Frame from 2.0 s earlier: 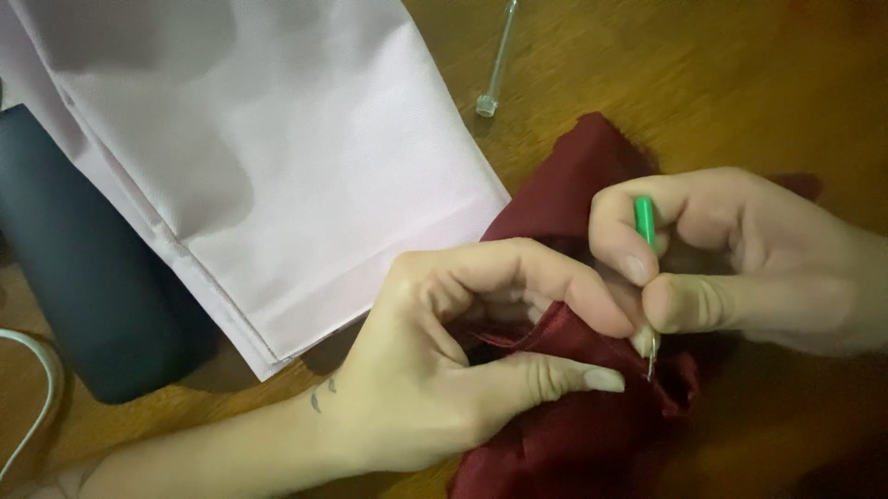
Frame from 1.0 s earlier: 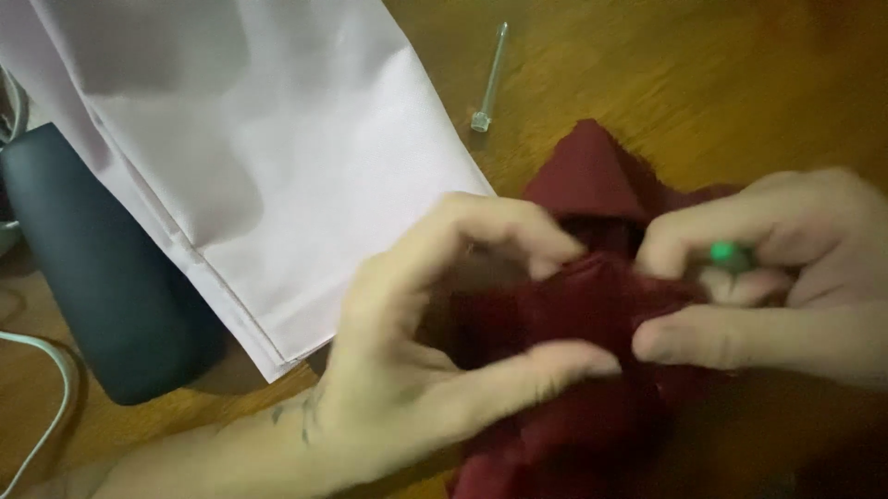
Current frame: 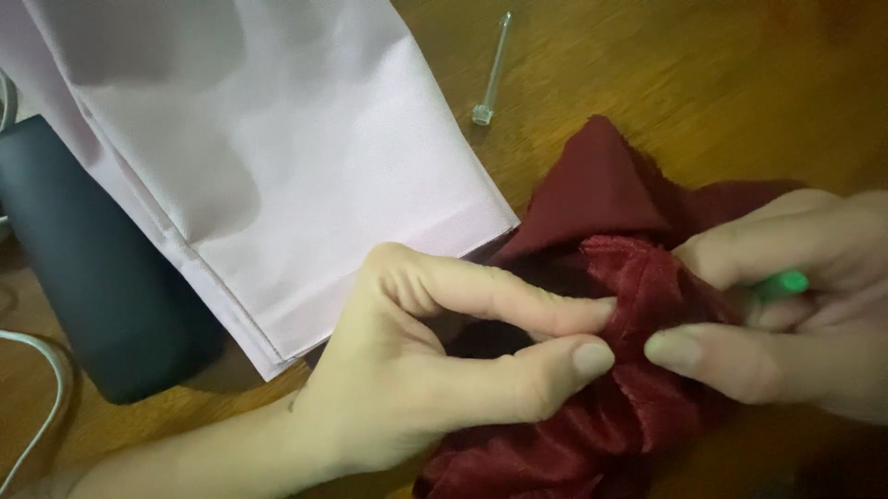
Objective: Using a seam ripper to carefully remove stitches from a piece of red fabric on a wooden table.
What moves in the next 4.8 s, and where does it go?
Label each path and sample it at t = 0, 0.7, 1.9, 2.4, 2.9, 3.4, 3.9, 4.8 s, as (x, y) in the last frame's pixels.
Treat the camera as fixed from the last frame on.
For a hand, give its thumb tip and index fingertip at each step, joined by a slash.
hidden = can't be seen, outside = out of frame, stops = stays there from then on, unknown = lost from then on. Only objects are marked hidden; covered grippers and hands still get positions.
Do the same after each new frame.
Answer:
red fabric: (617, 298) (612, 310) (596, 325) (588, 294) (592, 287) stops
green-handled seam ripper: (777, 287) (753, 315) (680, 282) (722, 212) (735, 285) (747, 354) (741, 349) (735, 333)
left hand: (593, 364)/(612, 319) (609, 420)/(588, 197) (596, 438)/(616, 407) (591, 410)/(614, 342) (590, 398)/(611, 331) (595, 388)/(611, 328) stops
right hand: (649, 352)/(683, 353) (623, 369)/(686, 356) (605, 354)/(609, 366) (708, 214)/(637, 220) (786, 409)/(762, 395) (773, 424)/(707, 367) (762, 417)/(712, 353) (748, 416)/(695, 374)

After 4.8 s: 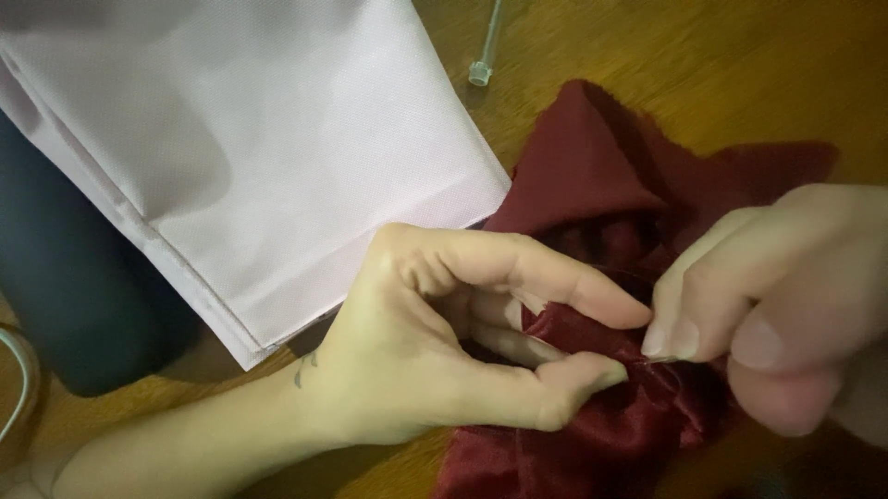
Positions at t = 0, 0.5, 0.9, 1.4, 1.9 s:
red fabric: (610, 266) (608, 263) (596, 255) (587, 308) (601, 315)
green-handled seam ripper: (764, 316) (759, 307) (757, 307) (752, 308) (762, 340)
left hand: (615, 379)/(634, 312) (612, 376)/(631, 308) (608, 373)/(624, 313) (595, 347)/(596, 283) (606, 393)/(605, 290)
right hand: (775, 406)/(719, 362) (766, 332)/(705, 328) unknown

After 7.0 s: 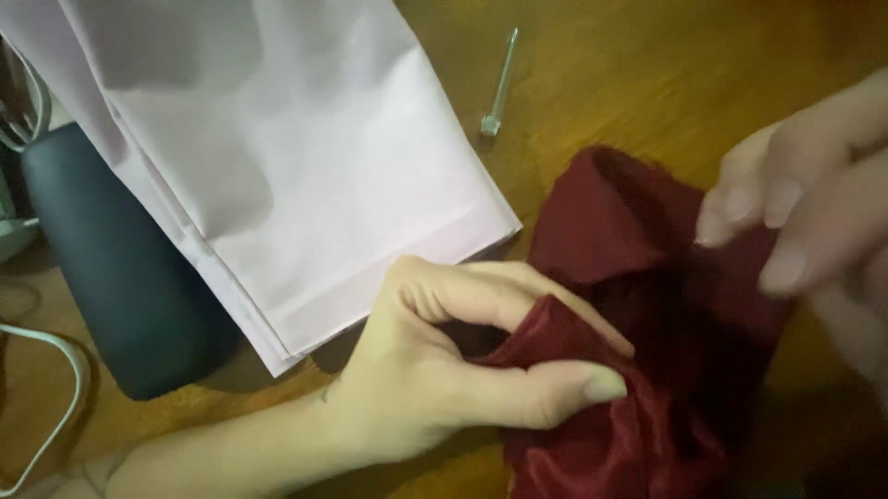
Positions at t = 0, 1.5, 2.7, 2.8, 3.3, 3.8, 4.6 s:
red fabric: (638, 326) (632, 303) (618, 309) (612, 309) (624, 327) (627, 345) hidden
green-handled seam ripper: hidden (725, 362) (693, 303) (681, 296) (714, 293) (761, 296) hidden
left hand: (604, 395)/(611, 367) (603, 411)/(607, 378) (605, 413)/(610, 371) (603, 413)/(609, 372) (609, 357)/(606, 336) (611, 393)/(611, 356) unknown
right hand: (828, 265)/(776, 273) (793, 404)/(737, 365) (684, 315)/(684, 302) (679, 313)/(682, 301) (724, 315)/(710, 305) (795, 311)/(786, 270) outside

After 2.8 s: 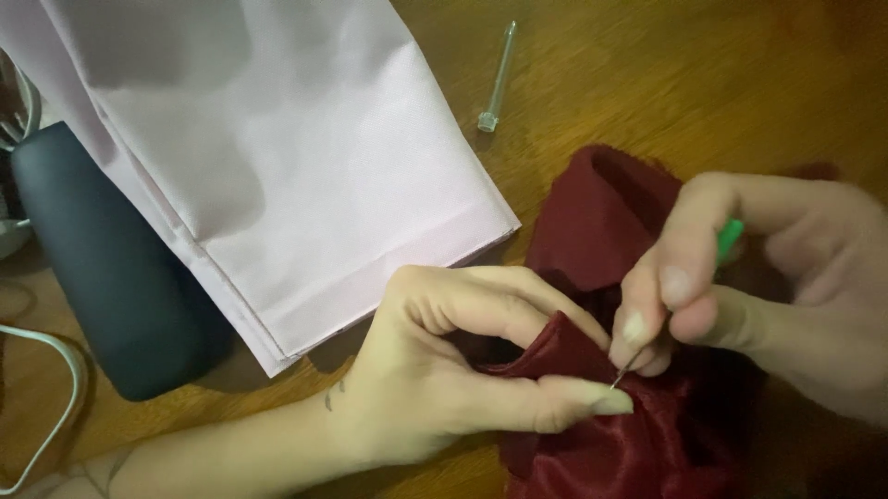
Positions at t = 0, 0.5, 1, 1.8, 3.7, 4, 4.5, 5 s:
red fabric: (610, 312) (623, 330) (625, 349) hidden outside outside outside outside
green-handled seam ripper: (680, 298) (714, 297) (762, 299) hidden hidden outside outside outside
left hand: (600, 418)/(607, 376) (607, 360)/(604, 339) (609, 398)/(609, 361) unknown
right hand: (678, 316)/(681, 302) (723, 320)/(709, 308) (796, 316)/(787, 272) outside unknown

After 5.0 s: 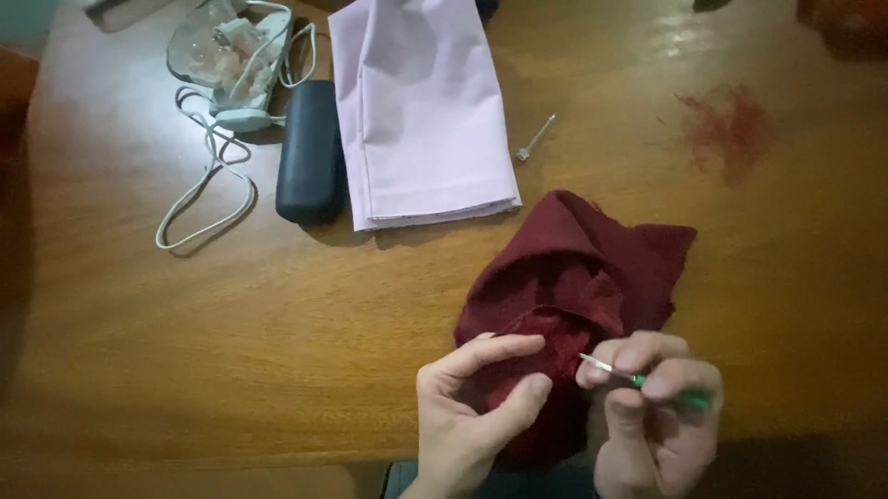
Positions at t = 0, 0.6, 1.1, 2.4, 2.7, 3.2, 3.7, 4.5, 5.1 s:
red fabric: (562, 308) (563, 299) (555, 291) (552, 296) stops
green-handled seam ripper: (641, 380) (617, 379) (612, 385) (619, 425) (616, 423) (609, 413) (612, 421) (608, 386) (599, 376)
left hand: (543, 378)/(541, 347) (540, 390)/(529, 361) (531, 378)/(506, 367) (532, 390)/(469, 367) stops
right hand: (624, 393)/(648, 392) (604, 385)/(631, 381) (598, 395)/(627, 392) (605, 437)/(640, 432) (601, 436)/(636, 432) (593, 420)/(627, 422) (596, 422)/(635, 427) (590, 392)/(617, 392) (593, 384)/(610, 379)

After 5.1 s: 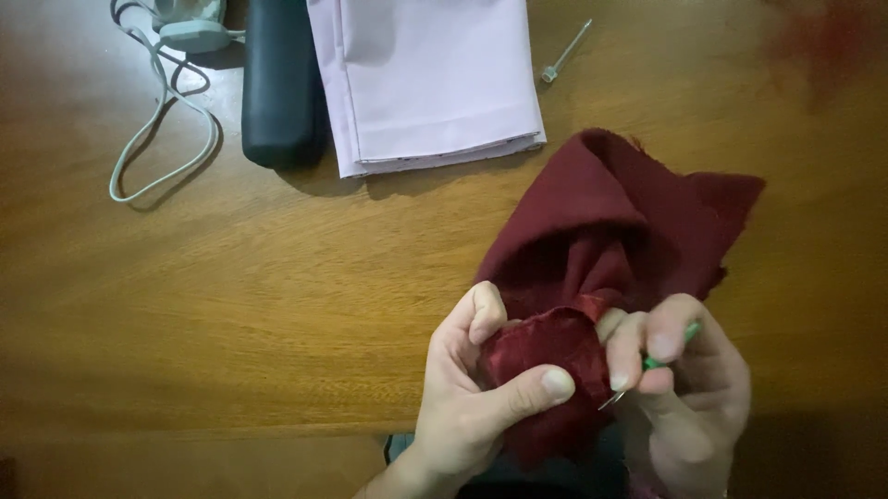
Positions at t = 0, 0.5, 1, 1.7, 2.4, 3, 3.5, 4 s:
green-handled seam ripper: (649, 365) (667, 405) (675, 407) (676, 449) (683, 455) (672, 445) (668, 442) (668, 433)
left hand: (566, 378)/(482, 347) (571, 380)/(484, 347) (593, 402)/(504, 332) (574, 394)/(548, 350) (578, 406)/(555, 339) (574, 408)/(552, 352) (575, 409)/(552, 357) (576, 409)/(549, 362)
right hand: (644, 378)/(661, 366) (652, 413)/(694, 406) (650, 407)/(704, 417) (657, 443)/(711, 468) (665, 455)/(713, 473) (650, 446)/(704, 462) (646, 441)/(700, 455) (647, 430)/(699, 443)

